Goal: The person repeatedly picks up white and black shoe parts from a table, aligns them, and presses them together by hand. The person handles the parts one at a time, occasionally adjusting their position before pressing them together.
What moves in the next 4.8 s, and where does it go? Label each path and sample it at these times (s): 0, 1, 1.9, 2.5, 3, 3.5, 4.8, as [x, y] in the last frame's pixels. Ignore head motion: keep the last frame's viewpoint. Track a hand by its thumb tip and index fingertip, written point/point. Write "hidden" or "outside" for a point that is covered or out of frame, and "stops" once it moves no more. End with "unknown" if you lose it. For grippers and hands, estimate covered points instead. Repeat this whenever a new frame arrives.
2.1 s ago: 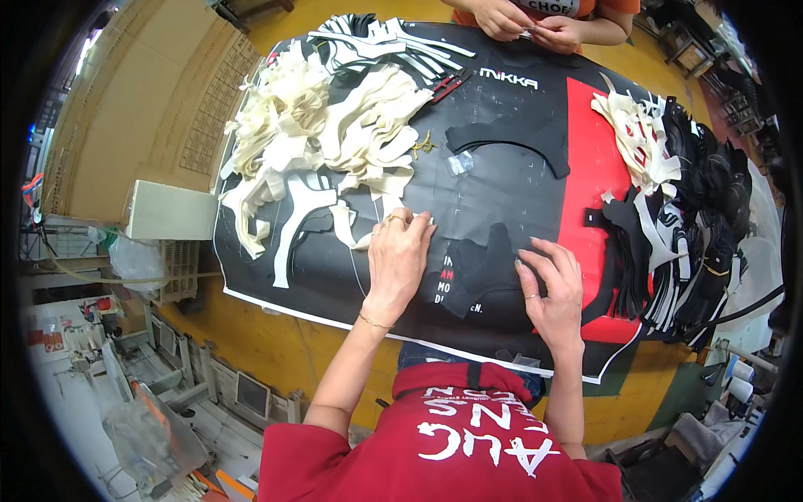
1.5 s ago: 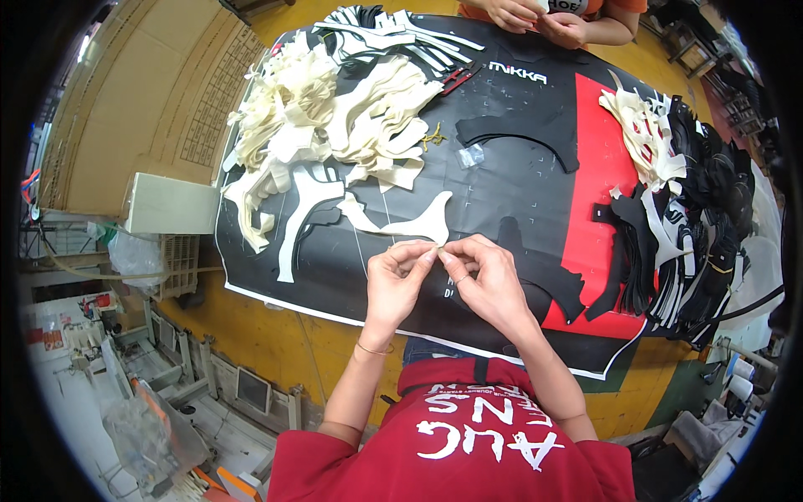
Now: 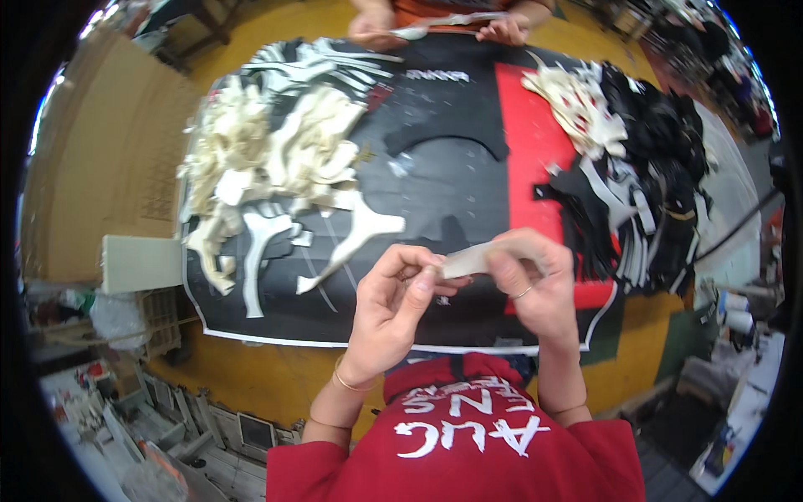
white Y-shaped reinforcement piece: [483, 257] [548, 259] [473, 200] [438, 206] [437, 211] [436, 212] [437, 188]
black curved shoe panel: [460, 243] [478, 264] [455, 191] [430, 191] [430, 189] [431, 188] hidden
left hand: [429, 274]/[440, 260] [442, 281]/[433, 267] [452, 263]/[444, 235] [411, 270]/[409, 240] [414, 268]/[412, 239] [414, 267]/[418, 235] [457, 246]/[437, 180]
right hand: [487, 262]/[485, 252] [555, 255]/[550, 257] [475, 199]/[479, 201] [435, 203]/[441, 201] [441, 206]/[442, 205] [439, 208]/[441, 207] [442, 189]/[460, 190]

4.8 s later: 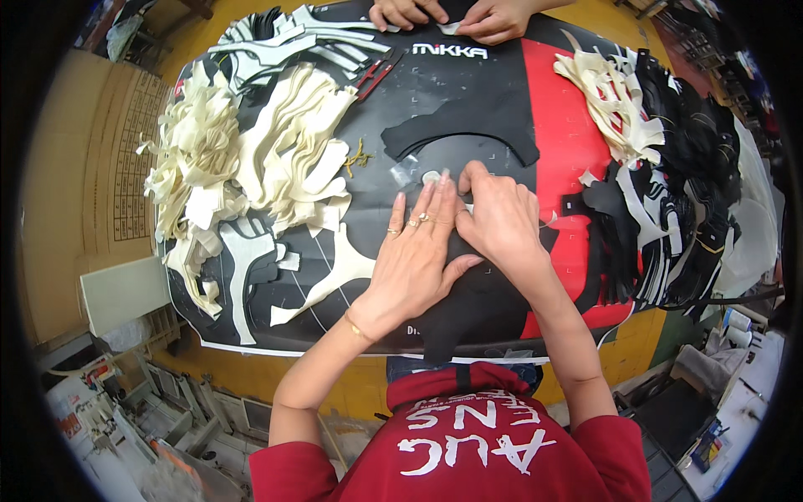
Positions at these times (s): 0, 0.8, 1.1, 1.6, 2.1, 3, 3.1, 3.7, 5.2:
white Y-shaped reinforcement piece: [448, 193] [449, 211] [451, 210] [450, 209] [443, 206] [460, 192] [450, 196] [234, 272] [234, 272]
black curved shoe panel: hidden [453, 215] [456, 214] [451, 212] [443, 209] [460, 196] [451, 200] [235, 275] [235, 275]
left hand: [470, 262]/[448, 186] [467, 273]/[469, 206] [468, 275]/[465, 203] [520, 290]/[521, 214] [521, 292]/[524, 216] [470, 224]/[467, 203] [442, 234]/[436, 210] [362, 301]/[352, 279] [385, 273]/[382, 266]
right hand: [453, 193]/[474, 193] [508, 224]/[533, 227] [511, 227]/[543, 224] [534, 232]/[556, 204] [518, 269]/[540, 227] [582, 272]/[592, 247] [576, 276]/[585, 250] [470, 324]/[477, 285] [464, 299]/[468, 280]

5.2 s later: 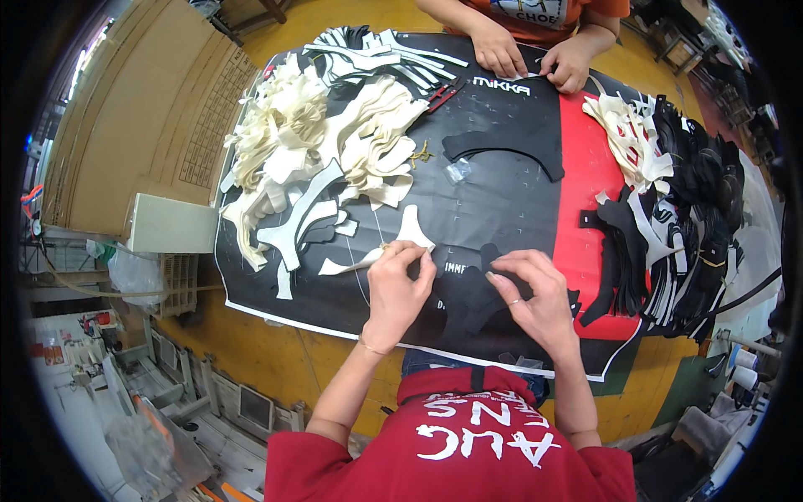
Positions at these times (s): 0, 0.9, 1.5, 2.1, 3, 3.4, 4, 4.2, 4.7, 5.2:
cream Y-shaped reinforcement piece: [409, 237] [440, 244] [442, 242] [440, 240] [427, 220] [429, 216] [423, 215] stops
black curved shoe panel: [494, 287] [511, 293] stops
left hand: [426, 255]/[424, 250] [444, 269]/[448, 258] [445, 269]/[451, 254] [444, 265]/[447, 255] [436, 242]/[438, 237] [452, 243]/[450, 232] [453, 239]/[447, 225] [452, 240]/[445, 225] [444, 233]/[440, 231] [442, 232]/[439, 229]
right hand: [492, 280]/[497, 265] [459, 274]/[460, 271] [460, 270]/[458, 268] [458, 270]/[456, 267] [467, 274]/[469, 249] unknown

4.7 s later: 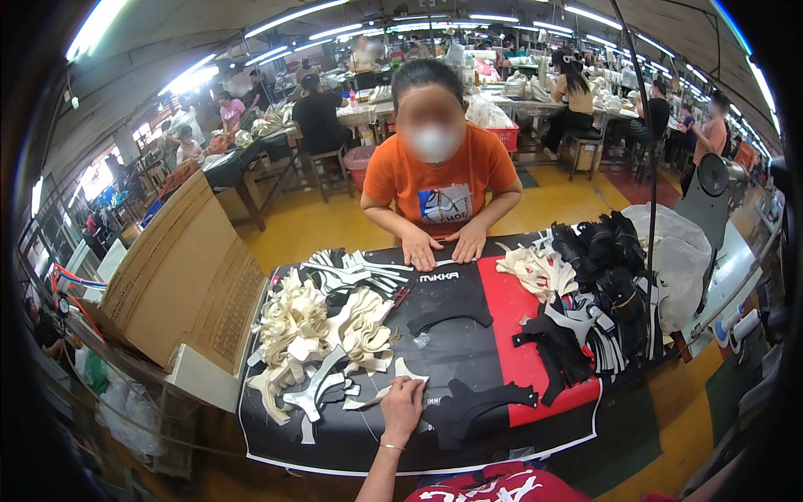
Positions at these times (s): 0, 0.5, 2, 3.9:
left hand: [423, 386]/[420, 385] [421, 385]/[418, 384] [397, 377]/[396, 376] [408, 394]/[406, 390]
right hand: [441, 259]/[440, 223] [462, 262]/[460, 228] [541, 306]/[529, 275] [586, 297]/[575, 279]

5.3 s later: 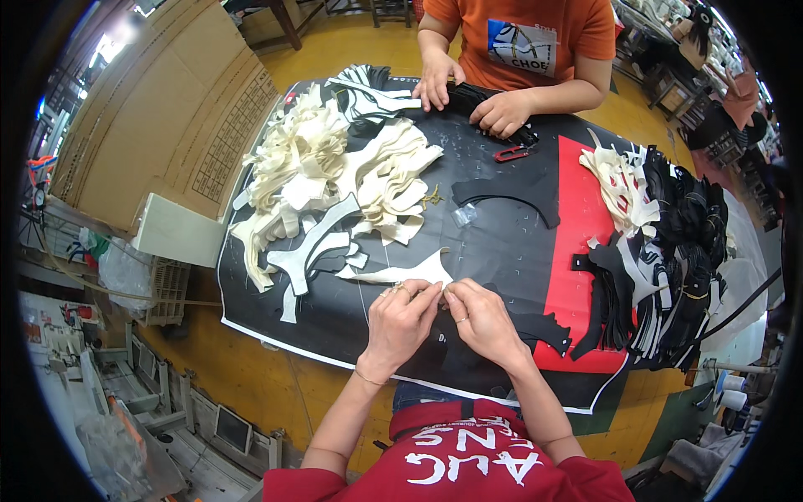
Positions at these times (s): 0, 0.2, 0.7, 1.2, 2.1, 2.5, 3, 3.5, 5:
cream Y-shaped reinforcement piece: [427, 271] [426, 273] [425, 271] [399, 265] [369, 266] [366, 275] [408, 322] [419, 320] [423, 289]
left hand: [435, 298]/[437, 285] [432, 299]/[435, 287] [429, 297]/[433, 288] [355, 254]/[365, 256] [359, 275]/[346, 249] [351, 273]/[356, 254] [381, 309]/[397, 263] [408, 310]/[371, 281] [410, 303]/[417, 291]
right hand: [448, 298]/[446, 293] [447, 298]/[446, 298] [443, 295]/[443, 295] [438, 286]/[437, 288] [383, 269]/[396, 226] [391, 297]/[394, 253] [413, 299]/[410, 252] [420, 296]/[422, 265] [430, 304]/[433, 295]

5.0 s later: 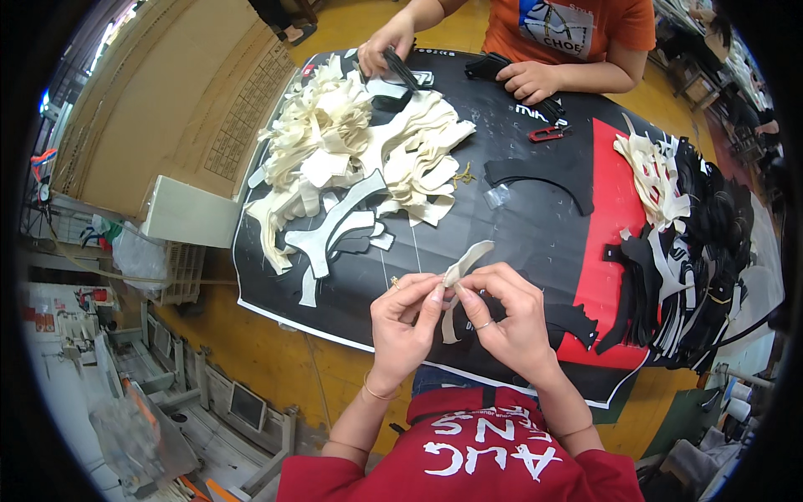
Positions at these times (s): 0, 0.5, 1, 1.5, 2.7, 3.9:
cream Y-shaped reinforcement piece: [454, 276] [475, 276] [475, 275] [470, 277] [422, 268] [458, 275]
left hand: [439, 290]/[447, 277] [456, 296]/[466, 272] [458, 296]/[466, 273] [451, 288]/[457, 277] [417, 268]/[382, 239] [444, 289]/[428, 264]

